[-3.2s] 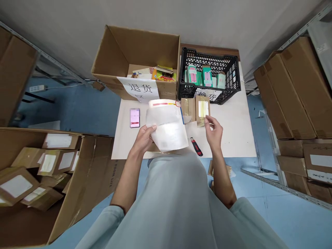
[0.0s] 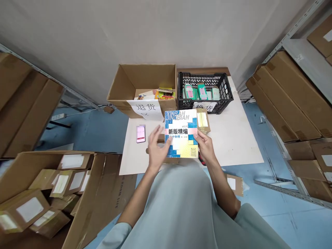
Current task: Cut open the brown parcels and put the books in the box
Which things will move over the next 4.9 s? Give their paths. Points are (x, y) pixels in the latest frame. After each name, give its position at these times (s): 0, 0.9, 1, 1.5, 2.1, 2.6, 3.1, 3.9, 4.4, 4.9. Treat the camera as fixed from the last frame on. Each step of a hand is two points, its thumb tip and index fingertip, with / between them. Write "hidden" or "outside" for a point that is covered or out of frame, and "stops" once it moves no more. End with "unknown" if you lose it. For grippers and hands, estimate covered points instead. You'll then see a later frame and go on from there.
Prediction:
blue and white paperback book: (182, 133) (182, 136) (181, 136) (184, 135) (183, 139) (180, 136) (180, 137) (177, 146) (176, 138) (180, 141)
left hand: (173, 138)/(168, 128) (171, 138)/(170, 132) (173, 139)/(171, 132) (185, 144)/(182, 137) (172, 138)/(173, 138) (173, 137)/(171, 134) (180, 142)/(178, 135) (161, 140)/(160, 132) (161, 139)/(152, 142) (162, 138)/(161, 137)
right hand: (193, 133)/(188, 130) (195, 132)/(190, 128) (193, 132)/(190, 127) (177, 140)/(179, 134) (193, 132)/(189, 128) (190, 131)/(190, 125) (185, 135)/(181, 132) (188, 137)/(185, 137) (189, 135)/(187, 130) (187, 137)/(189, 136)

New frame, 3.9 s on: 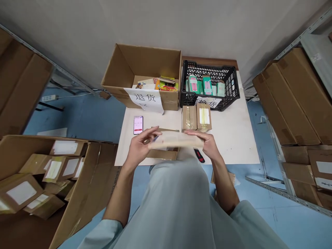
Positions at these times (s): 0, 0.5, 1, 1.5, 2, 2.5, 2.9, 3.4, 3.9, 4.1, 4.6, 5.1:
blue and white paperback book: (175, 140) (174, 133) (179, 136) (176, 133) (175, 138) (155, 75) stops
white foam wrapping sleeve: (161, 144) (161, 144) (161, 144) (161, 144) (161, 144) (161, 144) (161, 144) (157, 148) (179, 213) outside outside hidden
small open cardboard box: (163, 149) (163, 149) (163, 149) (163, 149) (163, 149) (163, 149) (163, 149) (155, 150) (178, 197) (194, 228) outside (247, 230)
left hand: (161, 138)/(159, 128) (161, 137)/(151, 139) (162, 136)/(160, 134) (161, 130)/(157, 137) (162, 141)/(161, 134) (128, 77)/(120, 66) (142, 136)/(144, 138) (143, 139)/(149, 142) (168, 162)/(171, 162) (187, 183)/(186, 180) (236, 234)/(228, 224) (242, 206)/(233, 202)
right hand: (191, 138)/(187, 136) (192, 135)/(189, 128) (189, 137)/(191, 135) (188, 133)/(190, 139) (186, 139)/(183, 133) (175, 82)/(175, 75) (185, 143)/(185, 142) (175, 148)/(177, 143) (187, 199)/(195, 188) (196, 235)/(202, 222) outside (256, 241)/(246, 228)

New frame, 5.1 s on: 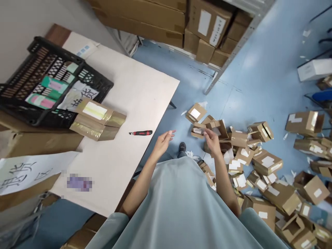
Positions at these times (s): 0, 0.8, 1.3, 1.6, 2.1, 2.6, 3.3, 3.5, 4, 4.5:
long taped brown parcel: (93, 129) (93, 129) (93, 129) (96, 129) (105, 141) (119, 161) (120, 161) (123, 162) (128, 160) (122, 161)
left hand: (172, 131)/(176, 131) (79, 158)/(96, 152) (93, 141)/(102, 140) (101, 136)/(107, 137) (104, 149)/(110, 150) (115, 178)/(106, 174) (114, 179)/(110, 176) (111, 180)/(113, 176) (120, 180)/(121, 177) (111, 183)/(115, 179)
right hand: (203, 131)/(202, 129) (109, 130)/(114, 128) (83, 125)/(81, 125) (79, 127)/(75, 125) (95, 135)/(91, 134) (124, 157)/(115, 148) (118, 163)/(122, 151) (117, 156)/(125, 148) (131, 154)/(137, 154) (122, 157)/(130, 153)

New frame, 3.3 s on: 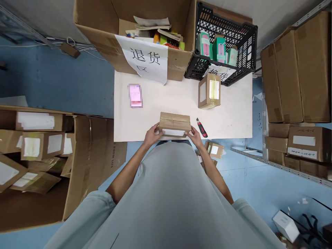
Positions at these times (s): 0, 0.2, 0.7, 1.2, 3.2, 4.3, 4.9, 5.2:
long taped brown parcel: (174, 124) (174, 126) (174, 128) (176, 127) (177, 128) (169, 128) (160, 126) (171, 126)
left hand: (164, 132)/(160, 124) (162, 129)/(161, 125) (164, 136)/(159, 130) (163, 132)/(162, 131) (166, 134)/(165, 130) (156, 131)/(154, 130) (146, 131)/(145, 129) (159, 132)/(157, 132)
right hand: (183, 131)/(187, 124) (187, 125)/(189, 125) (188, 133)/(186, 135) (189, 131)/(188, 132) (189, 134)/(187, 134) (181, 134)/(180, 129) (159, 140)/(160, 133) (182, 133)/(181, 130)

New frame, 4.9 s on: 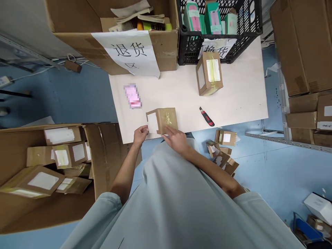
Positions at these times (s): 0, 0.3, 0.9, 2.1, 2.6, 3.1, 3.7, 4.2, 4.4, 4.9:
long taped brown parcel: (162, 121) (173, 119) (175, 124) (180, 118) (180, 118) (180, 118) (180, 118) (179, 120) (180, 118) (179, 114)
brown parcel with yellow tape and white labels: (210, 73) (210, 73) (210, 73) (210, 73) (210, 73) (226, 73) stops
red and black utility knife: (207, 117) (207, 117) (207, 117) (207, 117) (207, 117) (207, 117) (203, 113) (201, 118) (200, 116) (192, 108)
left hand: (150, 129)/(149, 127) (162, 128)/(161, 127) (165, 136)/(162, 127) (168, 103)/(167, 100) (211, 90)/(209, 90) (220, 89)/(218, 86) (164, 118)/(159, 116) (165, 122)/(164, 120) (167, 122)/(166, 120) (169, 122)/(169, 116)
right hand: (162, 135)/(162, 129) (185, 125)/(185, 122) (188, 133)/(189, 128) (213, 103)/(210, 101) (218, 87)/(215, 86) (233, 89)/(233, 88) (203, 118)/(204, 114) (198, 115)/(198, 117) (199, 114)/(199, 116) (194, 111)/(194, 109)

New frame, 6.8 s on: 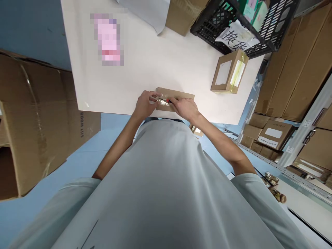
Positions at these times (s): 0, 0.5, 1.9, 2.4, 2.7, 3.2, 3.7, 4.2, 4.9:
long taped brown parcel: (174, 100) (175, 100) (178, 101) (197, 102) (197, 99) (194, 100) (193, 100) (193, 101) (193, 103)
red and black utility knife: (169, 102) (173, 101) (207, 110) (220, 110) (221, 108) (200, 110) (191, 109) (188, 109) (191, 115)
left hand: (158, 103)/(160, 95) (159, 101)/(159, 95) (182, 114)/(188, 93) (190, 113)/(197, 86) (189, 114)/(188, 84) (183, 92)/(183, 90) (183, 93)/(183, 92) (181, 93)/(183, 93) (179, 95)/(181, 94)
right hand: (170, 103)/(170, 100) (180, 102)/(174, 101) (198, 108)/(193, 108) (209, 109)/(202, 108) (210, 107)/(203, 105) (192, 112)/(190, 106) (186, 111)/(184, 104) (186, 112)/(184, 108) (189, 123)/(186, 116)

